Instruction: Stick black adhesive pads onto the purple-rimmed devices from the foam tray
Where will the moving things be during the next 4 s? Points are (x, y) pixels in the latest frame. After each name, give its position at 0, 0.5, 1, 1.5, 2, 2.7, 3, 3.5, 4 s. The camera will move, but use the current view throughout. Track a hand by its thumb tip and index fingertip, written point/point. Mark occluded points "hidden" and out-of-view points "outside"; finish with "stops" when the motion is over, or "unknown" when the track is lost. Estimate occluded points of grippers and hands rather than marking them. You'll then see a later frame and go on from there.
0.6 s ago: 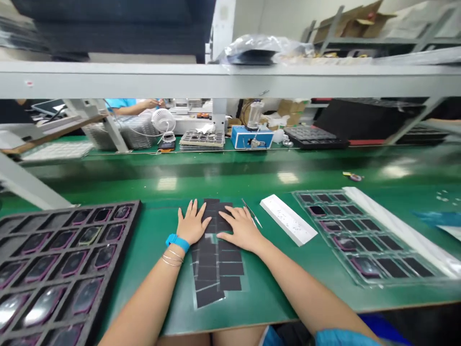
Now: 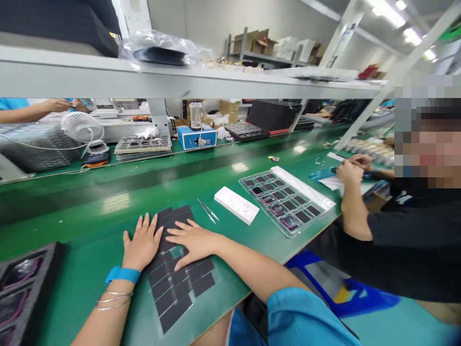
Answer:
sheet of black adhesive pads: (166, 284) (163, 284) (161, 283) (158, 281) (151, 280) (151, 284) stops
sheet of black adhesive pads: (195, 252) (195, 252) (195, 253) (190, 252) (192, 256) (202, 241) (201, 243) (198, 243) (196, 243)
left hand: (160, 227)/(157, 215) (153, 232)/(151, 218) (150, 235)/(146, 222) (148, 234)/(148, 221) (153, 235)/(149, 220) (168, 245)/(160, 226) (170, 246)/(160, 226) (166, 243)/(155, 224) (155, 238)/(151, 222)
right hand: (174, 272)/(164, 238) (177, 275)/(165, 242) (174, 268)/(167, 238) (171, 268)/(165, 237) (170, 246)/(167, 229) (183, 225)/(178, 216) (181, 228)/(178, 216) (177, 233)/(176, 219) (170, 250)/(164, 233)

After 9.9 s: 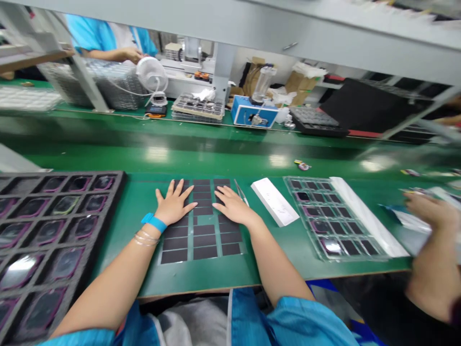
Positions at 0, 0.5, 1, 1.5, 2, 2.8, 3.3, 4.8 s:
purple-rimmed device with yellow battery: (304, 166) (301, 163) (300, 162) (232, 173) (193, 203) (197, 198) (197, 197) (202, 203)
left hand: (196, 202)/(193, 187) (193, 200)/(192, 186) (193, 201)/(193, 187) (198, 196)/(197, 180) (198, 207)/(203, 191) (200, 209)/(197, 188) (199, 201)/(199, 187) (210, 211)/(203, 197)
right hand: (213, 205)/(212, 192) (282, 161)/(281, 153) (292, 165)/(296, 163) (234, 183)/(229, 163) (206, 211)/(199, 196) (204, 206)/(205, 207) (251, 188)/(249, 189) (212, 198)/(210, 200)

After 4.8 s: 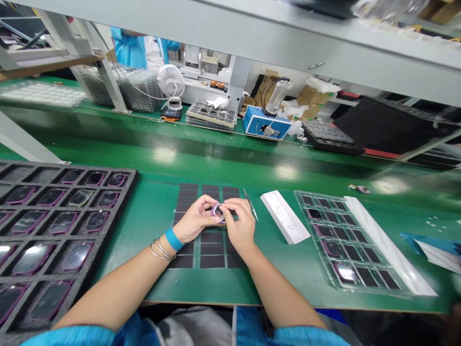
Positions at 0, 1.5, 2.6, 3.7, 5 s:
purple-rimmed device with yellow battery: (218, 212) (213, 211) (203, 201) (199, 207) (200, 209)
left hand: (221, 220)/(214, 204) (213, 218)/(213, 201) (202, 203)/(204, 193) (206, 202)/(204, 199) (207, 204)/(205, 199)
right hand: (224, 207)/(221, 208) (221, 211)/(217, 215) (210, 221)/(209, 211) (215, 213)/(212, 213) (211, 220)/(212, 224)

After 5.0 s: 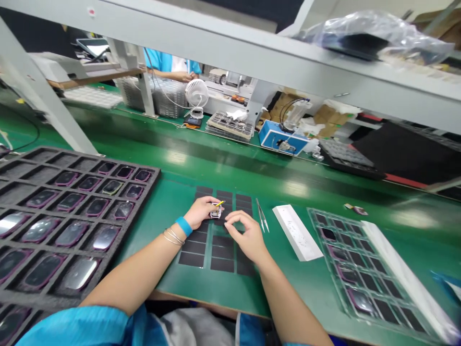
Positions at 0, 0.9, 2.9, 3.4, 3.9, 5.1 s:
purple-rimmed device with yellow battery: (215, 211) (220, 220) (229, 209) (216, 215) (196, 224) outside
left hand: (223, 207)/(221, 203) (230, 214)/(228, 211) (232, 219)/(234, 204) unknown
right hand: (227, 223)/(227, 227) (226, 219)/(230, 218) unknown

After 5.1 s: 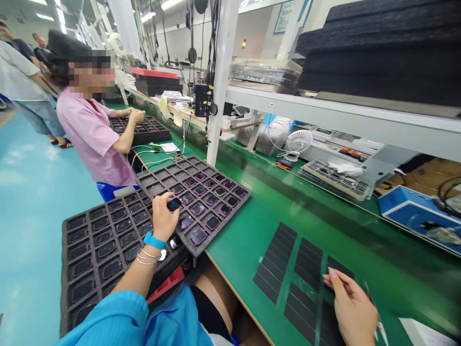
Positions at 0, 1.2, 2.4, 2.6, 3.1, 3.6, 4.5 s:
purple-rimmed device with yellow battery: (174, 204) (176, 205) (292, 223) (290, 213) (293, 219) (305, 230) (278, 205)
left hand: (177, 206)/(174, 194) (180, 206)/(175, 191) (291, 225)/(296, 212) (288, 216)/(293, 204) (297, 222)/(299, 210) (304, 232)/(311, 221) (281, 208)/(279, 194)
right hand: (331, 270)/(329, 270) (330, 271)/(328, 270) (342, 273)/(332, 271) (342, 275)/(332, 271) (340, 273)/(330, 270) (342, 274)/(339, 265) (341, 274)/(335, 268)

